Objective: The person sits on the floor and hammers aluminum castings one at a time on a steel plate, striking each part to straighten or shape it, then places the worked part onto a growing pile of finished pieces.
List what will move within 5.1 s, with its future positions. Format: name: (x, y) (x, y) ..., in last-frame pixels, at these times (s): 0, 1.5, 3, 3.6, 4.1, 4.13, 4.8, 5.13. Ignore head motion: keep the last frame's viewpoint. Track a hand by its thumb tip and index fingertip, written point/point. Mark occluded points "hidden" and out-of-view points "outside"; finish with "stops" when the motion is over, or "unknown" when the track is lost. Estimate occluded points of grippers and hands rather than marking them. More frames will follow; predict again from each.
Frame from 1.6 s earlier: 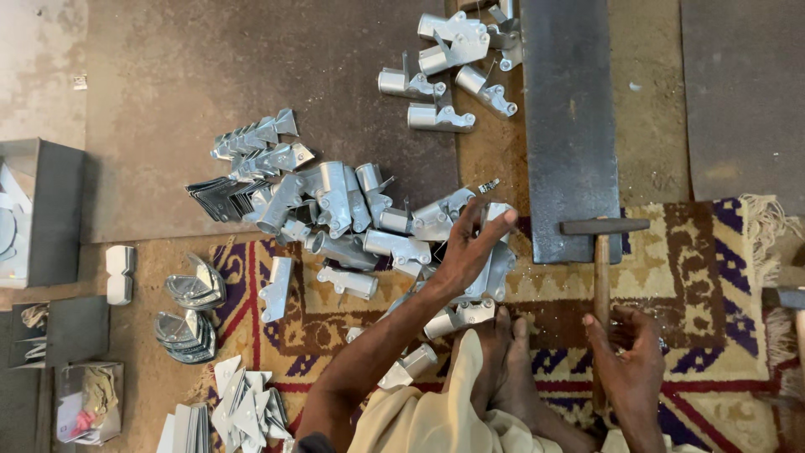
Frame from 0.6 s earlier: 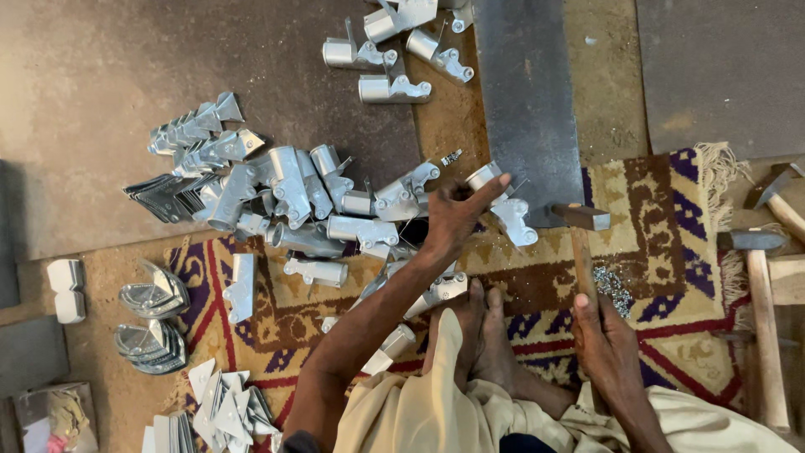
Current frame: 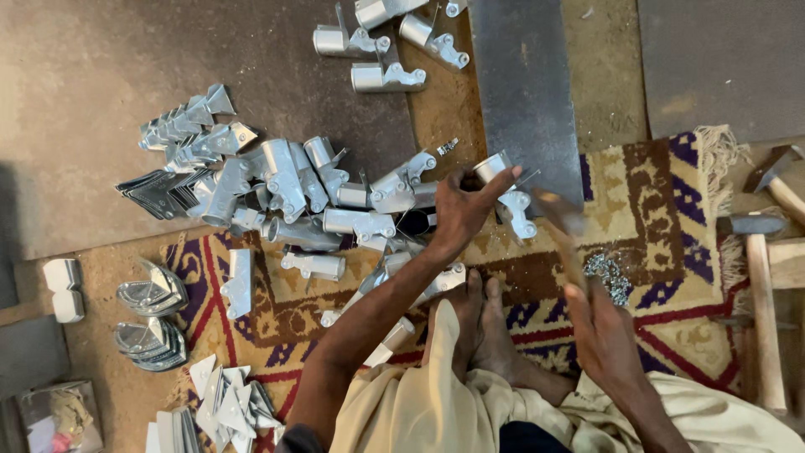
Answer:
wooden-handled hammer with narrow dark head: (571, 258) (556, 216) (570, 227) (594, 256) (585, 254) (571, 247) (667, 259) (562, 228)
silver tubular metal part with lobed bracket: (507, 195) (452, 162) (486, 167) (496, 167) (496, 166) (497, 166) (491, 159) (486, 156)
left hand: (513, 175)/(494, 192) (442, 160)/(446, 146) (480, 162)/(475, 155) (495, 158)/(484, 160) (498, 156)/(487, 161) (499, 156)/(487, 161) (490, 149)/(479, 153) (481, 149)/(477, 144)
right hand: (577, 291)/(575, 303) (564, 253)/(552, 270) (553, 257)/(574, 254) (593, 285)/(580, 296) (584, 279)/(585, 284) (575, 281)/(581, 290) (612, 284)/(601, 286) (562, 262)/(557, 271)

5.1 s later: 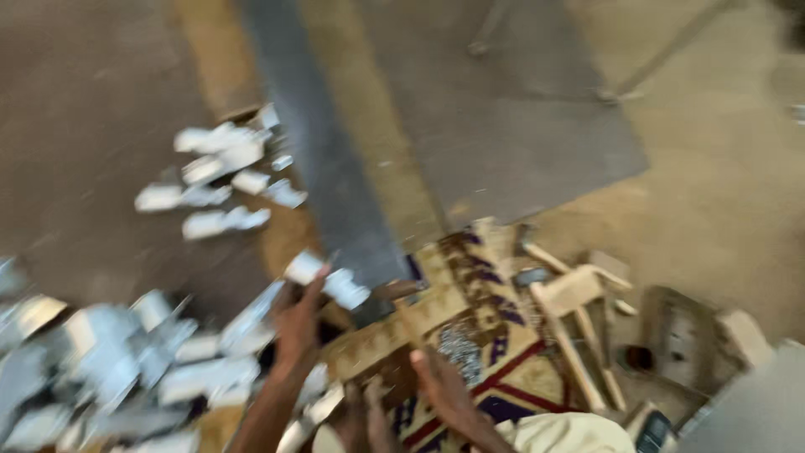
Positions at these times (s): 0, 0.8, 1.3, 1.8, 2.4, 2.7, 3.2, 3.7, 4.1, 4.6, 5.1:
wooden-handled hammer with narrow dark head: (407, 325) (410, 324) (410, 324) (410, 324) (432, 320) (422, 331) (414, 332) (417, 336) (415, 330) (436, 350) (400, 334)
silver tubular metal part with lobed bracket: (327, 279) (304, 305) (315, 307) (308, 310) (333, 303) (336, 302) (338, 300) (338, 302) (331, 294) (331, 295) (314, 293)
left hand: (320, 274)/(317, 271) (291, 293)/(300, 287) (297, 301)/(309, 305) (298, 308)/(304, 307) (317, 300)/(318, 300) (325, 299)/(323, 303) (330, 296)/(326, 298) (330, 298)/(324, 298) (324, 292)/(319, 294) (323, 290)/(320, 292) (298, 296)/(299, 293)
right hand: (418, 355)/(417, 365) (454, 343)/(460, 341) (472, 337)/(475, 322) (364, 326)/(400, 276) (438, 358)/(436, 375) (437, 367)/(434, 389) (435, 367)/(441, 376) (437, 363)/(442, 376) (435, 358)/(444, 358) (437, 364)/(436, 374) (425, 347)/(419, 374)

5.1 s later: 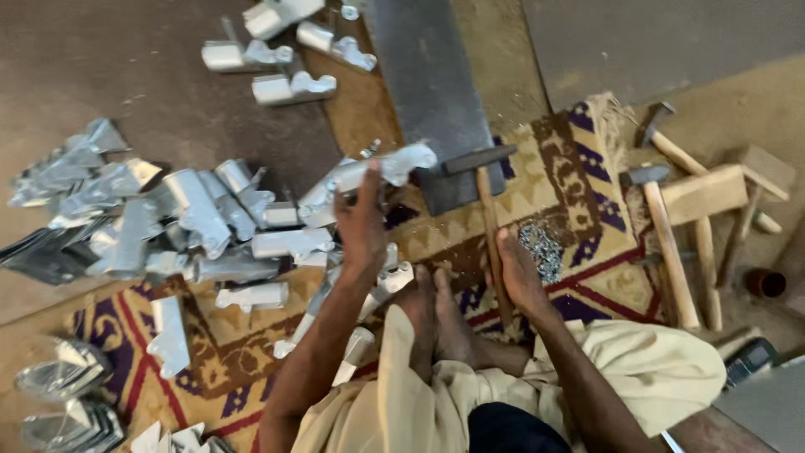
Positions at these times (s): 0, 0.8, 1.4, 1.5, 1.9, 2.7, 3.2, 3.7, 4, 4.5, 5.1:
wooden-handled hammer with narrow dark head: (489, 220) (480, 215) (480, 215) (480, 215) (480, 215) (496, 233) (502, 230) (512, 241) (505, 230) (581, 242) (500, 228)
silver tubular metal part with lobed bracket: (390, 167) (383, 175) (384, 168) (387, 168) (397, 161) (433, 175) (432, 175) (432, 175) (431, 176) (430, 174) (417, 166)
left hand: (373, 170)/(373, 166) (377, 177)/(367, 168) (377, 171)/(365, 166) (376, 171)/(366, 167) (369, 173)/(377, 172) (416, 175)/(412, 191) (418, 173)/(412, 188) (420, 175)/(412, 190) (424, 173)/(412, 192) (425, 172)/(410, 183) (403, 163)/(395, 175)
right hand: (506, 234)/(495, 260) (539, 250)/(550, 246) (496, 204)/(521, 170) (463, 191)/(487, 153) (478, 242)/(508, 224) (517, 271)/(513, 288) (516, 258)/(516, 263) (517, 261)/(516, 270) (514, 257)/(523, 258) (533, 265)/(526, 275) (505, 250)/(502, 275)

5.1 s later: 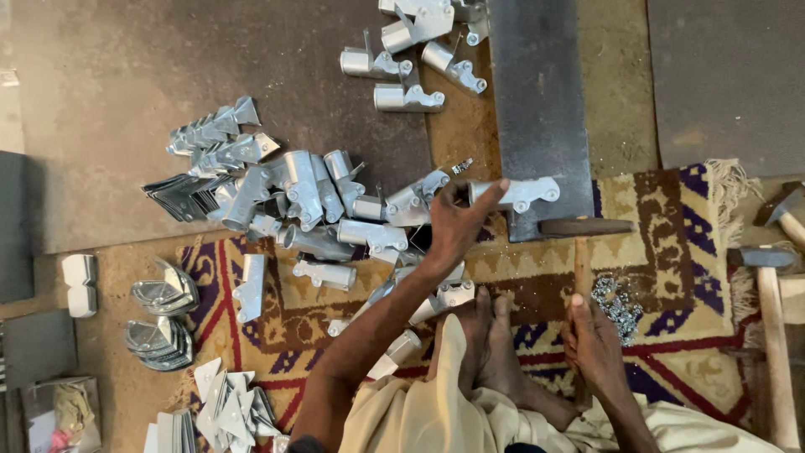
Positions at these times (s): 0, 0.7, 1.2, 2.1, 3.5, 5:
wooden-handled hammer with narrow dark head: (582, 274) (569, 255) (570, 262) stops
silver tubular metal part with lobed bracket: (514, 194) (500, 184) (437, 83) (357, 123) (357, 123) (352, 49)
silver tubular metal part with lobed bracket: hidden hidden hidden hidden (447, 224) (493, 283)
silver tubular metal part with bracket and lever: (375, 63) (375, 63) (375, 63) (375, 63) (375, 63) (367, 36)
left hand: (500, 187)/(486, 197) (475, 176)/(484, 179) (403, 82)/(417, 98) (422, 187)/(398, 165) (444, 245)/(427, 225) (387, 68)/(364, 58)
right hand: (580, 299)/(571, 323) (579, 275)/(558, 297) (566, 302)/(564, 289) (624, 330)/(628, 333) (580, 301)/(612, 295) (517, 301)/(515, 293)

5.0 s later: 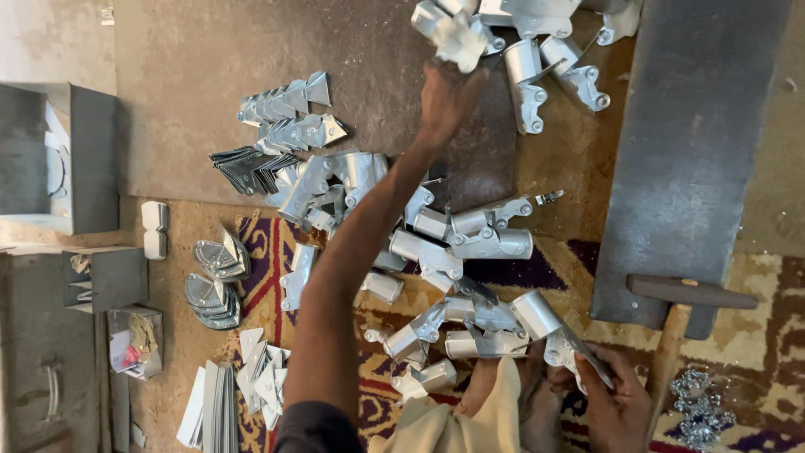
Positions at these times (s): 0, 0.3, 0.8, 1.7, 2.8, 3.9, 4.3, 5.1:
wooden-handled hammer with narrow dark head: (667, 352) (667, 352) (667, 352) (670, 349) (702, 407) (699, 412) (699, 401) (706, 411)
silver tubular metal part with lobed bracket: (556, 333) (575, 340) (578, 355) (577, 250) (597, 283) (599, 272) (575, 247) (556, 255)
left hand: (489, 62)/(464, 44) (524, 264)/(519, 208) (557, 360)/(574, 315) (560, 253)/(541, 225) (593, 285)/(582, 265) (595, 271)/(580, 254) (561, 249)/(567, 242) (542, 252)/(546, 246)
right hand: (581, 363)/(580, 352) (606, 366)/(595, 356) (635, 392)/(618, 371) (632, 383)/(642, 372) (683, 443)/(655, 450) (690, 426)/(686, 408) (674, 389)/(639, 397) (699, 367)/(712, 365)

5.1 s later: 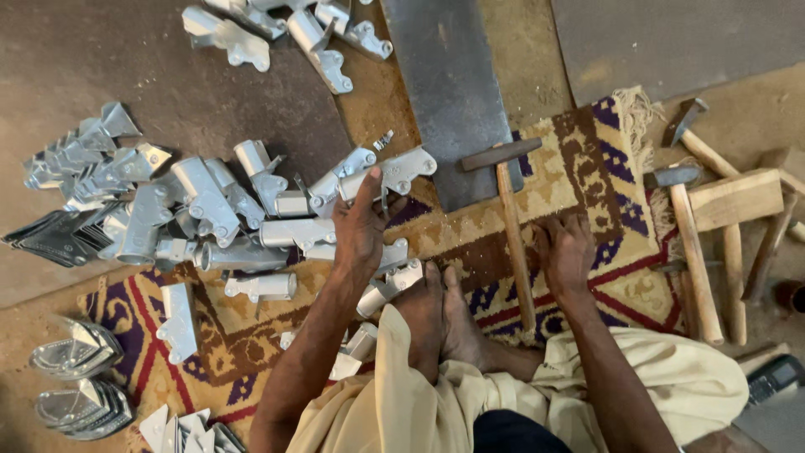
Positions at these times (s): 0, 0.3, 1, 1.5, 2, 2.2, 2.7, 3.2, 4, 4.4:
wooden-handled hammer with narrow dark head: (513, 224) (513, 224) (513, 224) (538, 219) (526, 231) (528, 238) (502, 216) (519, 214) (614, 220) (523, 219)
silver tubular metal part with lobed bracket: (389, 174) (383, 174) (406, 163) (446, 162) (450, 166) (450, 165) (450, 164) (450, 165) (444, 159) (446, 160)
left hand: (374, 173)/(381, 172) (368, 174)/(373, 171) (369, 171)/(381, 167) (425, 179)/(423, 181) (436, 181)/(429, 184) (438, 178)/(428, 183) (439, 176)/(429, 186) (440, 178)/(428, 185) (432, 169)/(423, 169) (430, 168)/(419, 168)
right hand: (540, 228)/(546, 223) (547, 227)/(552, 221) (466, 215)/(503, 179) (537, 250)/(534, 270) (537, 265)/(527, 281) (524, 253)/(523, 263) (518, 252)/(523, 263) (532, 249)/(530, 260) (577, 261)/(560, 265) (515, 248)/(516, 271)

